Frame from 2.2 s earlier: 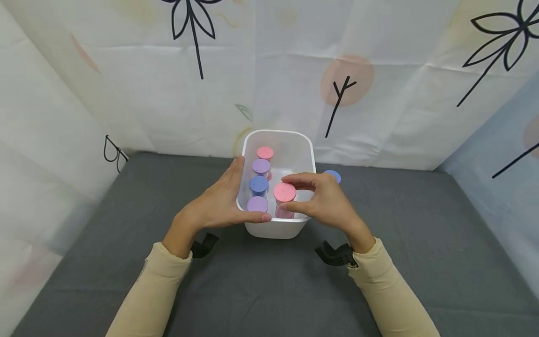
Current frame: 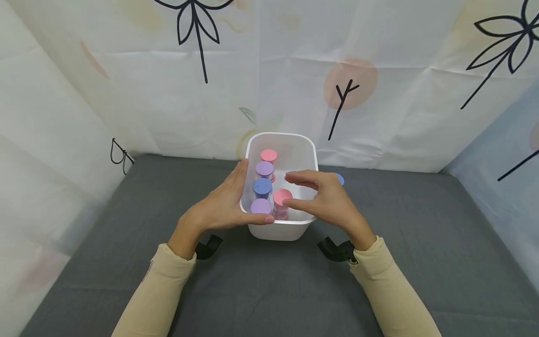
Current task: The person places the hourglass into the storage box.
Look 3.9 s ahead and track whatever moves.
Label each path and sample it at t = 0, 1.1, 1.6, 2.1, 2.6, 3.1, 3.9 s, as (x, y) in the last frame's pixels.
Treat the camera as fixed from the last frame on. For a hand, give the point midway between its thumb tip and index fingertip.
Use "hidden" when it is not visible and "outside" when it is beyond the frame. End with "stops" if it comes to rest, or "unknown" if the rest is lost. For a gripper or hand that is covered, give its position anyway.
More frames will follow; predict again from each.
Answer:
blue hourglass: (339, 181) (339, 181) (331, 189) (343, 174) (338, 144) (296, 151) (287, 168)
right hand: (284, 192) (335, 172) (328, 184) (345, 167) (338, 135) (291, 144) (279, 164)

